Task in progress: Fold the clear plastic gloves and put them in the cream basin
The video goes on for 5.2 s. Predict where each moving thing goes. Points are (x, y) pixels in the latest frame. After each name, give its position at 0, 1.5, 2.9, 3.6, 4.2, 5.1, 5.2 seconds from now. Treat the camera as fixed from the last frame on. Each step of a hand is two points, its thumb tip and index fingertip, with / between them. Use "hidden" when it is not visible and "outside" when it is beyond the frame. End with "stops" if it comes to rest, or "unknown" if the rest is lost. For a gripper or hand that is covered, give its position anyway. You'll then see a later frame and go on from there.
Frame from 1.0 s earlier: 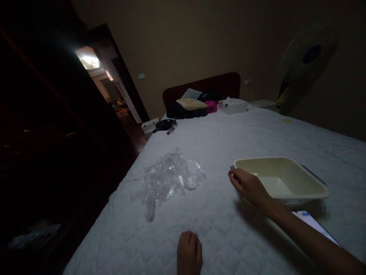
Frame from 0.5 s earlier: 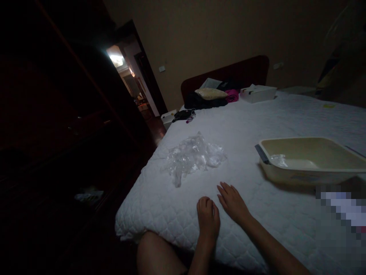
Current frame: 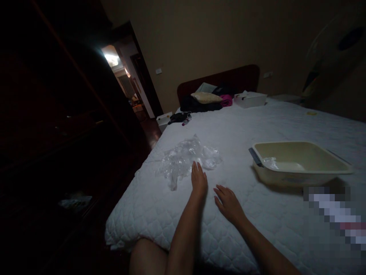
clear plastic glove: hidden (206, 206) (218, 204) (216, 210) (218, 217) stops
left hand: (203, 174)/(200, 164) (197, 200)/(199, 200) (197, 194)/(199, 191) (199, 211)/(203, 189) (200, 199)/(200, 202) (201, 197)/(206, 195) (201, 196)/(206, 196)
right hand: (217, 198)/(214, 190) (213, 200)/(213, 202) (235, 203)/(236, 201) (227, 193)/(224, 195) (238, 189)/(232, 190) (232, 191)/(233, 197) (233, 190)/(234, 195)

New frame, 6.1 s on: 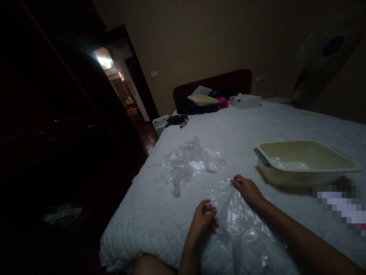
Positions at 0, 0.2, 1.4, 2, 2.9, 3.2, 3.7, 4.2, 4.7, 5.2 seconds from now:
clear plastic glove: (239, 218) (239, 218) (238, 208) stops
left hand: (217, 208)/(211, 201) (209, 205)/(207, 199) (213, 218)/(219, 215) (211, 221)/(217, 220) (219, 222)/(221, 222) (218, 221)/(221, 223) (224, 233)/(228, 233) (230, 233)/(228, 232) (225, 226)/(225, 211) (224, 223)/(227, 219)
right hand: (231, 180)/(233, 181) (232, 179)/(233, 177) (234, 233)/(226, 231) (221, 244)/(217, 245) (233, 211)/(230, 206) (238, 214)/(233, 210) (243, 237)/(232, 231) (239, 239)/(233, 231) (236, 226)/(234, 222) (242, 214)/(238, 211)

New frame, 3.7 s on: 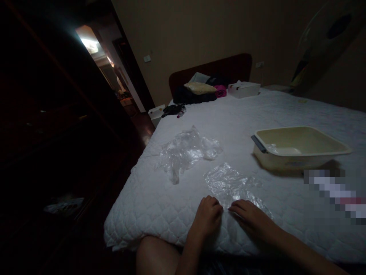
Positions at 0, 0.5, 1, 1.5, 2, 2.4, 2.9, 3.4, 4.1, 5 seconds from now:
left hand: (220, 213)/(225, 213) (226, 213)/(224, 212) (222, 207)/(222, 195) (221, 205)/(224, 201) (236, 213)/(235, 214) (237, 215)/(236, 214) (236, 216)/(237, 213) (238, 217)/(238, 209) (244, 226)/(241, 210) (245, 229)/(243, 213)
right hand: (238, 216)/(228, 211) (234, 217)/(229, 211) (232, 207)/(230, 204) (238, 197)/(234, 194) (254, 211)/(244, 206) (249, 212)/(243, 208) (242, 202)/(244, 205) (246, 197)/(243, 195) (259, 207)/(249, 201) (245, 203)/(243, 196)

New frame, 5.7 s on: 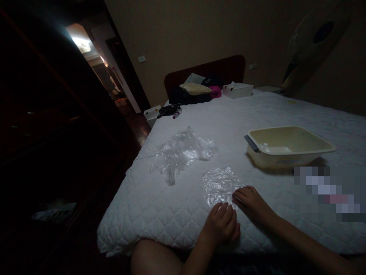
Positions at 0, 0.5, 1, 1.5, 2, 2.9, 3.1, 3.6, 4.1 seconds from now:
clear plastic glove: (222, 188) (224, 190) (224, 190) (223, 191) (223, 192) (223, 194) (223, 195) (222, 198) (221, 199)
left hand: (236, 224)/(236, 213) (230, 216)/(228, 213) (246, 212)/(248, 204) (247, 218)/(246, 211) (247, 218)/(249, 211) (202, 183)/(205, 183) stops
right hand: (234, 199)/(233, 200) (256, 187)/(252, 185) (246, 189)/(239, 186) (248, 192)/(239, 190) (236, 185)/(234, 186) (238, 180)/(236, 181) (238, 181)/(236, 181) (237, 182)/(235, 182) (240, 184)/(236, 184)

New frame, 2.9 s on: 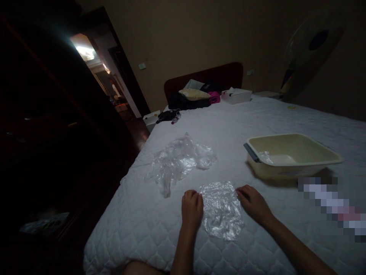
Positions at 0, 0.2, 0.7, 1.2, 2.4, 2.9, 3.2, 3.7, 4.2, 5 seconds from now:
clear plastic glove: (221, 209) (221, 210) (220, 214) stops
left hand: (199, 196)/(202, 196) (199, 196)/(202, 195) (199, 198)/(200, 196) (198, 198)/(199, 196) (208, 221)/(212, 219) (195, 205)/(196, 214) (197, 207)/(196, 219) (201, 212)/(201, 210) (201, 213)/(200, 209) (199, 215)/(203, 213)
right hand: (237, 192)/(236, 194) (238, 194)/(235, 193) (236, 194)/(235, 194) (239, 197)/(236, 197) (236, 219)/(227, 203) (246, 200)/(242, 197) (241, 204)/(245, 214) (235, 205)/(235, 206) (234, 208)/(233, 204) (241, 197)/(234, 188)

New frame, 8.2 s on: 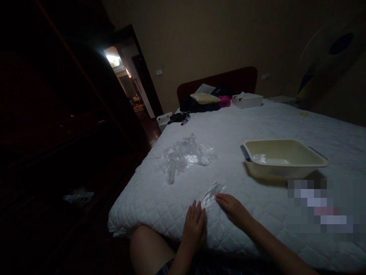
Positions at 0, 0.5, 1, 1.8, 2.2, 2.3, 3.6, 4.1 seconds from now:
clear plastic glove: (211, 196) (218, 207) (219, 206) (218, 200) (217, 196) stops
left hand: (199, 221)/(205, 209) (212, 207)/(216, 203) (214, 209)/(218, 203) (214, 208)/(217, 203) (212, 200)/(214, 198) (212, 199)/(214, 197) (211, 199)/(211, 188) (213, 200)/(216, 193)
right hand: (224, 204)/(214, 200) (230, 205)/(223, 207) (229, 208)/(220, 203) (226, 206)/(221, 202) (223, 199)/(222, 202) (223, 198)/(222, 202) (223, 196)/(222, 195) (223, 196)/(222, 195)

